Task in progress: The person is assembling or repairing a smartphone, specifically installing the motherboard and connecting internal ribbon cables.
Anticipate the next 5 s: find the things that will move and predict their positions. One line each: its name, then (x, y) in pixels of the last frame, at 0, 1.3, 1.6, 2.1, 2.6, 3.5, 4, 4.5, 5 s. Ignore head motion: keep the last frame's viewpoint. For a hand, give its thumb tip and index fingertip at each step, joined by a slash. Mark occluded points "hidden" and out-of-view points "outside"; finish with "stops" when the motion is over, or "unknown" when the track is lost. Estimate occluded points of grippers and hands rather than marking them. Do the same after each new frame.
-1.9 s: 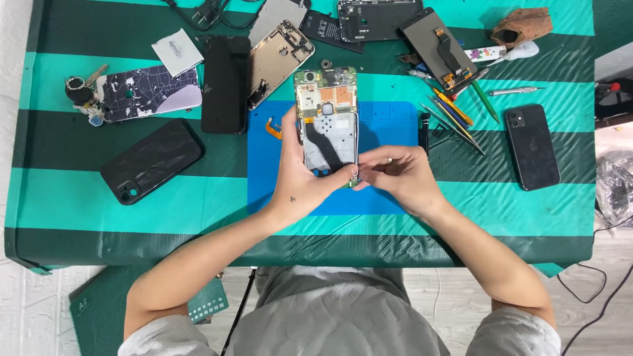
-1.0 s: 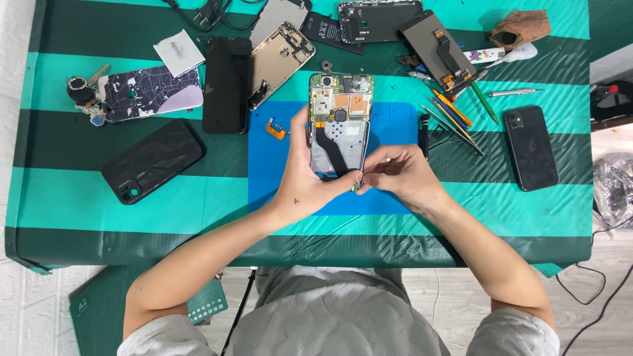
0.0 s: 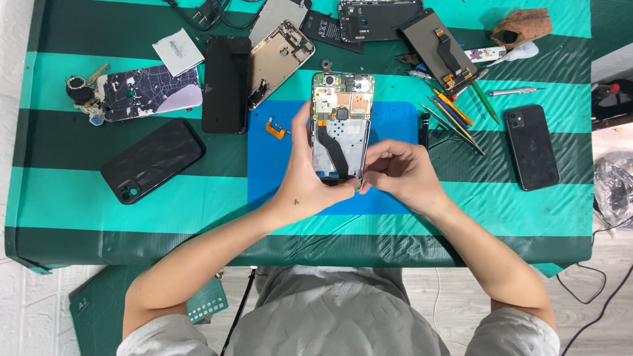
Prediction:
open smartphone chassis with motherboard: (341, 129) (354, 123) (354, 126) (360, 127) (363, 130) (325, 134) (269, 159) (325, 143) (364, 137)
left hand: (354, 179)/(318, 93) (357, 178)/(325, 92) (351, 178)/(322, 98) (348, 177)/(331, 100) (348, 177)/(335, 108) (330, 181)/(298, 109) (292, 198)/(236, 138) (330, 191)/(294, 118) (350, 186)/(341, 108)
right hand: (361, 180)/(361, 164) (365, 168)/(367, 158) (363, 169)/(364, 158) (369, 163)/(372, 145) (371, 160)/(378, 147) (330, 179)/(339, 154) (293, 176)/(289, 173) (344, 157)/(338, 171) (377, 154)/(371, 160)

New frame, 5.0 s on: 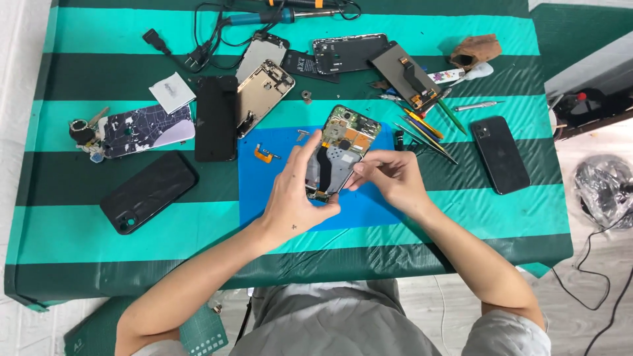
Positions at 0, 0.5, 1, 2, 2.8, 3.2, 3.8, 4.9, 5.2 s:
left hand: (332, 198)/(319, 129) (332, 201)/(323, 132) (332, 205)/(325, 135) (329, 208)/(329, 137) (330, 209)/(330, 138) (331, 208)/(330, 138) (335, 206)/(322, 130) (337, 206)/(313, 129) (337, 204)/(315, 128)
right hand: (354, 167)/(350, 173) (358, 170)/(353, 184) (354, 171)/(347, 181) (366, 176)/(357, 186) (363, 174)/(356, 181) (363, 175)/(359, 183) (358, 180)/(356, 178) (351, 188)/(352, 171) (350, 189)/(353, 171)

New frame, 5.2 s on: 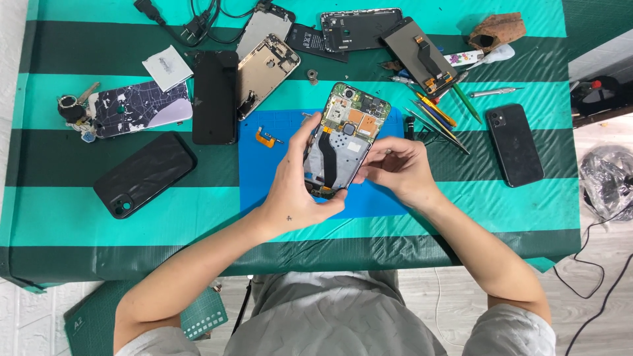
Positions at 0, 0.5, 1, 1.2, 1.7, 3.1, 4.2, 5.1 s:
open smartphone chassis with motherboard: (345, 140) (338, 135) (336, 130) (337, 129) (307, 113) (296, 108) (309, 114) (312, 114)
black precision screwdriver: (409, 132) (409, 132) (409, 132) (409, 132) (409, 132) (406, 139) (396, 152) (396, 154)
left hand: (343, 194)/(320, 112) (344, 179)/(313, 108) (344, 174)/(304, 108) (346, 175)/(303, 108) (331, 158)/(270, 98) (323, 157)/(265, 95) (334, 167)/(271, 95) (336, 167)/(276, 96)
right hand: (356, 177)/(360, 158) (356, 176)/(355, 157) (352, 183)/(350, 167) (352, 184)/(351, 167) (405, 121)/(406, 122) (412, 128)/(401, 128) (369, 161)/(383, 155) (365, 161)/(381, 154)

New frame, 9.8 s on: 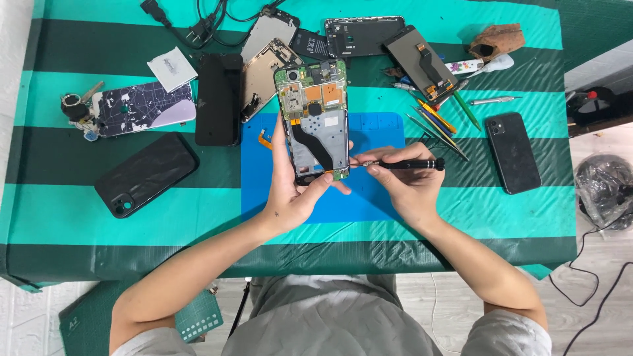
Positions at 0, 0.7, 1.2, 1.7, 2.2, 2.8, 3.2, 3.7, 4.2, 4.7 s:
open smartphone chassis with motherboard: (315, 121) (315, 120) (317, 121) (311, 116) (307, 114) (318, 123) (320, 122) (321, 122) (328, 125) (329, 126)
black precision screwdriver: (403, 164) (402, 163) (406, 161) (419, 151) (399, 144) (388, 151) (389, 152) (388, 143) (389, 134) (382, 145)
left hand: (332, 173)/(280, 104) (331, 172)/(280, 103) (331, 172)/(281, 103) (323, 169)/(282, 100) (322, 171)/(279, 102) (329, 173)/(288, 103) (330, 173)/(291, 102) (329, 173)/(294, 101) (328, 173)/(304, 102) (326, 174)/(303, 101)
right hand: (367, 168)/(385, 162) (366, 167)/(383, 162) (370, 164)/(386, 160) (391, 151)/(398, 146) (382, 153)/(376, 129) (390, 158)/(391, 126) (390, 158)/(388, 129) (393, 150)/(380, 128) (408, 149)/(383, 121) (393, 144)/(375, 132)

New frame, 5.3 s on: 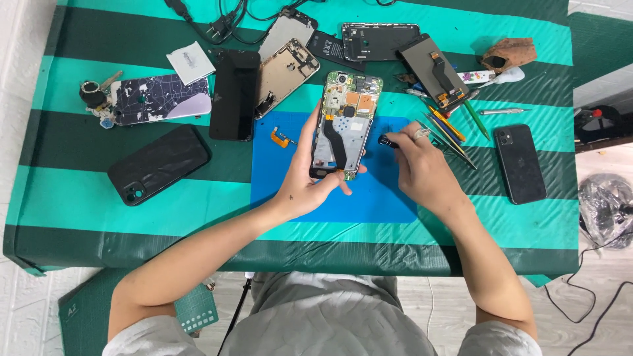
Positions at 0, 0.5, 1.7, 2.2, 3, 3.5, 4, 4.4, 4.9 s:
black precision screwdriver: (393, 143) (406, 149) (399, 152) (399, 152) (395, 161) (391, 176) (396, 181) (394, 170) (397, 182)
right hand: (401, 148)/(385, 140) (395, 146)/(390, 143) (388, 152)/(395, 157) (393, 150)/(374, 147) (387, 162)/(381, 160) (387, 174)/(381, 175) (390, 182)/(383, 185) (384, 172)/(380, 170) (387, 186)/(384, 189)

